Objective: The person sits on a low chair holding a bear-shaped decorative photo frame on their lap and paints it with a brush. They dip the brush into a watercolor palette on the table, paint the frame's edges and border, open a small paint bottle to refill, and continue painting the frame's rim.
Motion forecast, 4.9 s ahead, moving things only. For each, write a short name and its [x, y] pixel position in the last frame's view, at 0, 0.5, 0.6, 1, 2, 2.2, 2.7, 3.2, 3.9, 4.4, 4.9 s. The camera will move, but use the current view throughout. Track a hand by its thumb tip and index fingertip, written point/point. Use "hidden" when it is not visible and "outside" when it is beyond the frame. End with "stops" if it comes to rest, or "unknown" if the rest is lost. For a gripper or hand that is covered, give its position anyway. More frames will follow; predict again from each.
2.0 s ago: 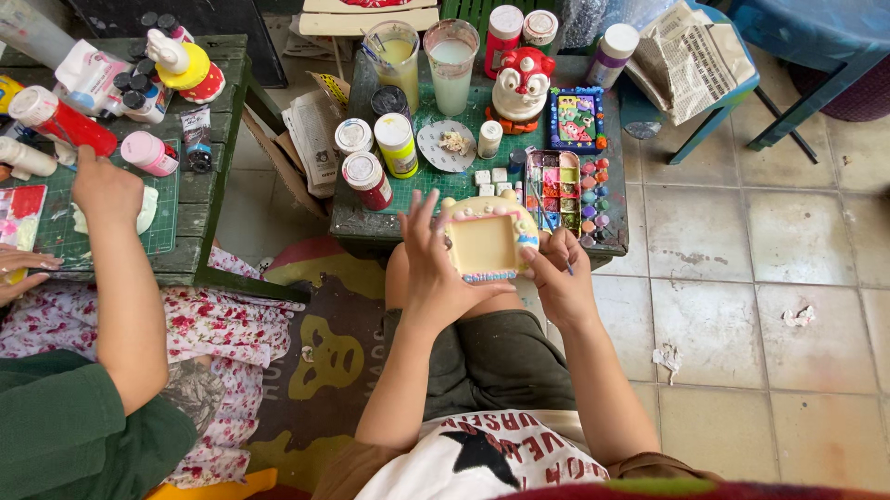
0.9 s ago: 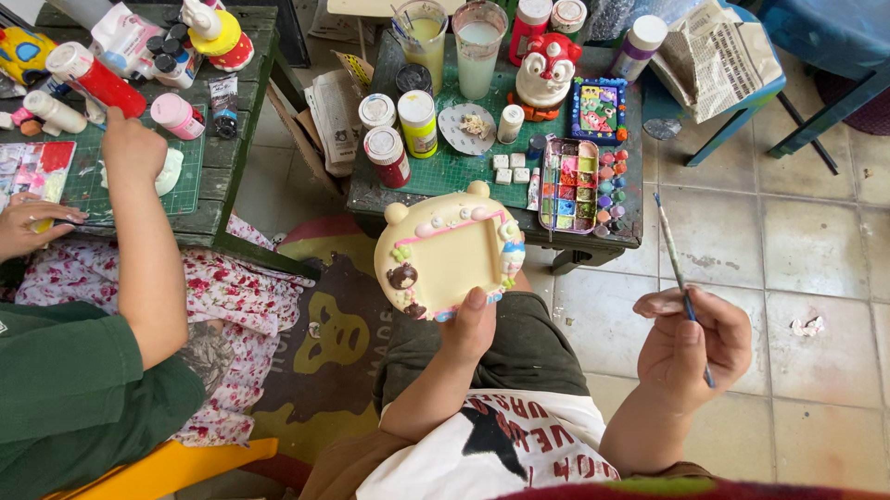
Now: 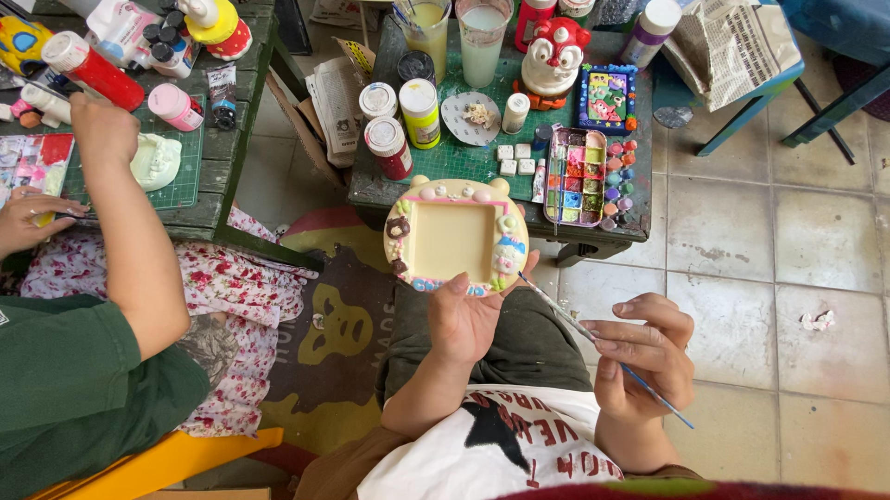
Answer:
left hand: [462, 274]/[449, 202] [469, 277]/[449, 203] [468, 275]/[451, 201] [469, 277]/[475, 215] [470, 274]/[457, 202] [471, 273]/[458, 202] [467, 273]/[477, 220] [466, 272]/[466, 211] [466, 274]/[459, 211] [473, 277]/[449, 212] [479, 277]/[463, 215]

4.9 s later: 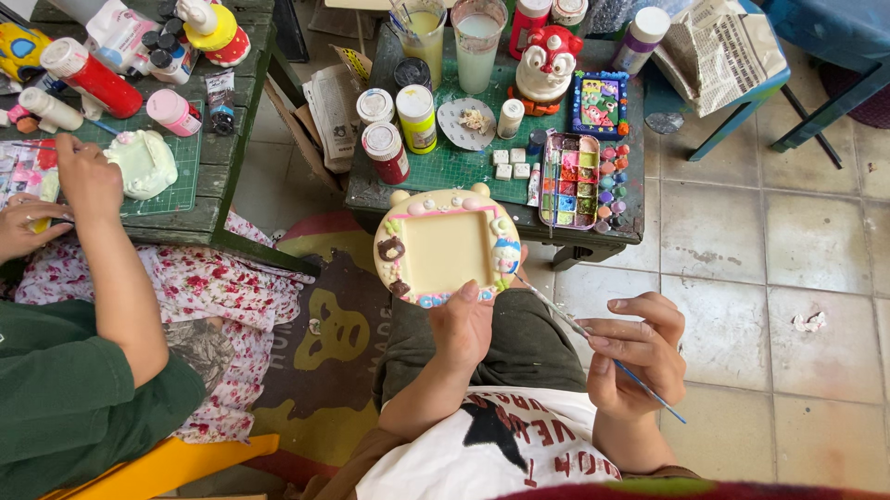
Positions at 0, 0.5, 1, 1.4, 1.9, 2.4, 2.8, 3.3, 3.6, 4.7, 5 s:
cream bear-shaped photo frame: [446, 247] [443, 252] [443, 254] [443, 254] [444, 254] [444, 254] [445, 255] [446, 264] [449, 269] stops
blue-handled paintbrush: [601, 349] [593, 350] [592, 355] [594, 350] [596, 349] [601, 346] [622, 343] [619, 348] stops
left hand: [476, 279]/[459, 218] [477, 291]/[449, 239] [477, 293]/[448, 242] [476, 291]/[447, 237] [476, 289]/[449, 236] [479, 292]/[455, 239] [479, 296]/[460, 241] [485, 299]/[424, 211] [491, 302]/[413, 223] stops
right hand: [595, 334]/[597, 340] [588, 336]/[588, 336] [588, 338]/[587, 341] [589, 337]/[588, 338] [588, 336]/[588, 336] [591, 335]/[592, 337] [628, 344]/[625, 339] [624, 351]/[625, 335] [615, 351]/[620, 339] stops

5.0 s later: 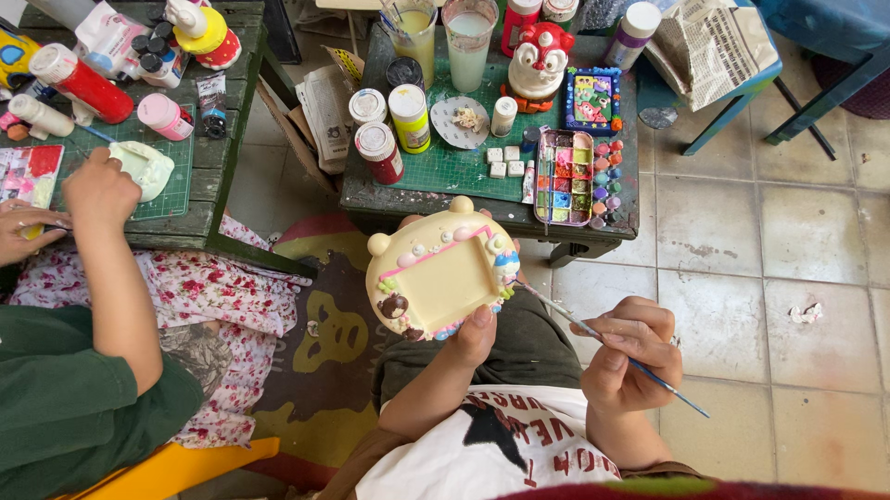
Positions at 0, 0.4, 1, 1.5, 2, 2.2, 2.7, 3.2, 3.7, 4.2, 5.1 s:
cream bear-shaped photo frame: [441, 274] [440, 275] [440, 276] [438, 277] [433, 246] [429, 235] [437, 236] [434, 238] [435, 241] [442, 265] [450, 285]
blue-handled paintbrush: [612, 349] [607, 349] [598, 358] [593, 358] [681, 267] [664, 232] [597, 229] [590, 231] [631, 249] [611, 334] [588, 340]
left hand: [486, 304]/[413, 222] [485, 302]/[409, 223] [487, 305]/[417, 223] [493, 310]/[428, 231] [468, 279]/[455, 219] [460, 268]/[447, 217] [464, 266]/[450, 223] [460, 267]/[443, 228] [466, 268]/[449, 230] [490, 289]/[488, 264] [505, 300]/[488, 269]
right hand: [612, 346]/[617, 337] [605, 342]/[612, 335] [592, 349]/[597, 345] [587, 349]/[590, 347] [688, 275]/[693, 276] [671, 237]/[669, 232] [594, 230]/[597, 225] [587, 232]/[588, 226] [640, 256]/[642, 253] [621, 343]/[624, 336] [582, 333]/[592, 334]

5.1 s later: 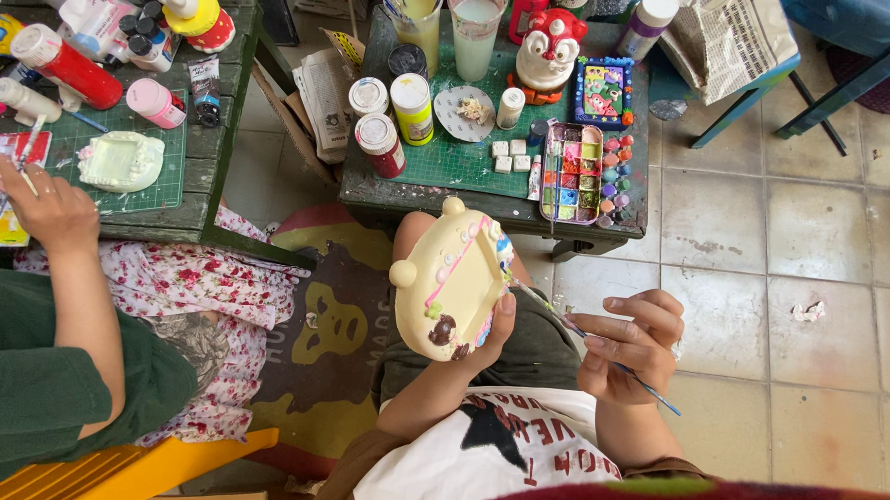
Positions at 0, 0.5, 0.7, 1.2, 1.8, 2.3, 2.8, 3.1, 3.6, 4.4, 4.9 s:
cream bear-shaped photo frame: [452, 283] [452, 285] [452, 285] [448, 284] [444, 285] [439, 280] [434, 274] [433, 271] stops
blue-handled paintbrush: [595, 346] [598, 347] [597, 344] [601, 340] [609, 338] [602, 341] [616, 330] [604, 336] stops
left hand: [509, 300]/[492, 267] [508, 300]/[488, 266] [509, 301]/[490, 267] [505, 301]/[486, 267] [499, 302]/[484, 269] [492, 301]/[488, 276] [485, 302]/[479, 274] [480, 304]/[465, 272] [479, 304]/[461, 271] [477, 303]/[453, 264] [477, 302]/[452, 262]
right hand: [589, 339]/[599, 339] [594, 341]/[601, 339] [593, 339]/[601, 339] [599, 333]/[607, 335] [612, 333]/[617, 336] [603, 332]/[610, 337] [629, 340]/[631, 331] [609, 338]/[614, 334] [602, 335]/[609, 333] [608, 330]/[615, 327] [610, 335]/[614, 333]

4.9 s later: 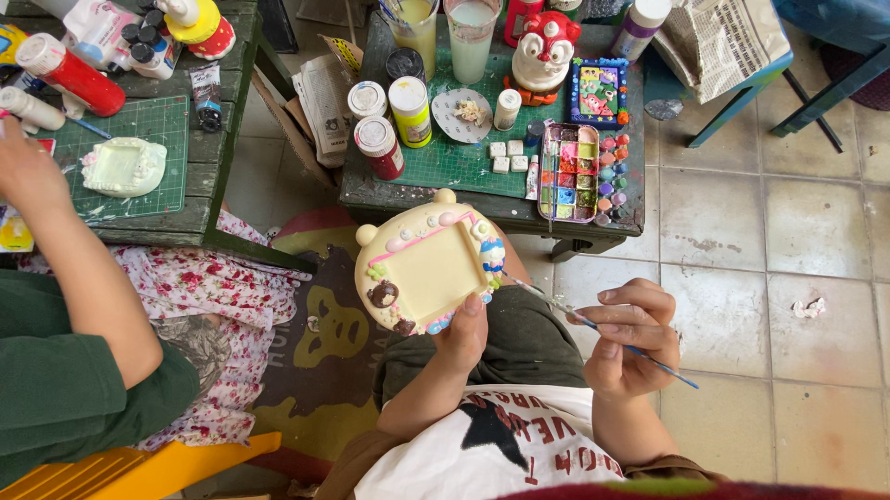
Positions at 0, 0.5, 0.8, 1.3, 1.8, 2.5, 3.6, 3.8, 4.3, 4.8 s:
cream bear-shaped photo frame: [430, 268] [433, 268] [435, 272] [435, 275] [437, 255] [435, 256] [434, 220] [426, 220] [417, 222] [419, 225]
blue-handled paintbrush: [601, 331] [602, 336] [599, 339] [603, 338] [602, 339] [596, 335] [667, 231] [638, 228] [600, 227] [598, 225]
left hand: [477, 301]/[452, 262] [479, 301]/[456, 266] [482, 302]/[470, 269] [486, 303]/[483, 277] [475, 291]/[454, 247] [474, 292]/[457, 256] [442, 250]/[444, 200] [424, 253]/[419, 194] [373, 261]/[390, 191] [379, 265]/[392, 193]
right hand: [608, 330]/[613, 328] [602, 335]/[609, 333] [603, 336]/[610, 337] [608, 338]/[616, 338] [608, 341]/[616, 341] [596, 329]/[606, 334] [677, 236]/[675, 242] [646, 228]/[644, 233] [599, 224]/[603, 226] [598, 224]/[603, 225]

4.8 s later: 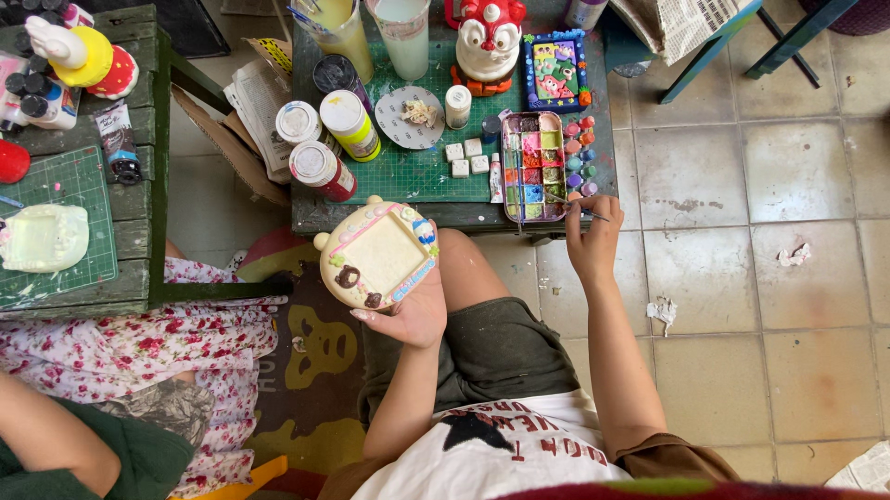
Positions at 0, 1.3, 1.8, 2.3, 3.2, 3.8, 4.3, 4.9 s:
cream bear-shaped photo frame: [378, 254] [429, 293] [445, 301] [440, 324] [443, 321] [442, 321] [436, 322] [426, 323]
blue-handled paintbrush: [574, 207] [593, 377] [579, 375] [577, 374] [576, 376] [573, 374] stops
left hand: [339, 310]/[344, 221] [8, 110]/[25, 111] [45, 126]/[45, 139] [346, 281]/[354, 284] [447, 339]/[460, 331] [442, 345]/[461, 327] [441, 348]/[463, 323] [433, 353]/[460, 319]
right hand: [574, 206]/[579, 207] [604, 389]/[614, 375] [574, 371]/[588, 368] [571, 364]/[582, 366] [569, 365]/[579, 369] [568, 362]/[578, 365] stops

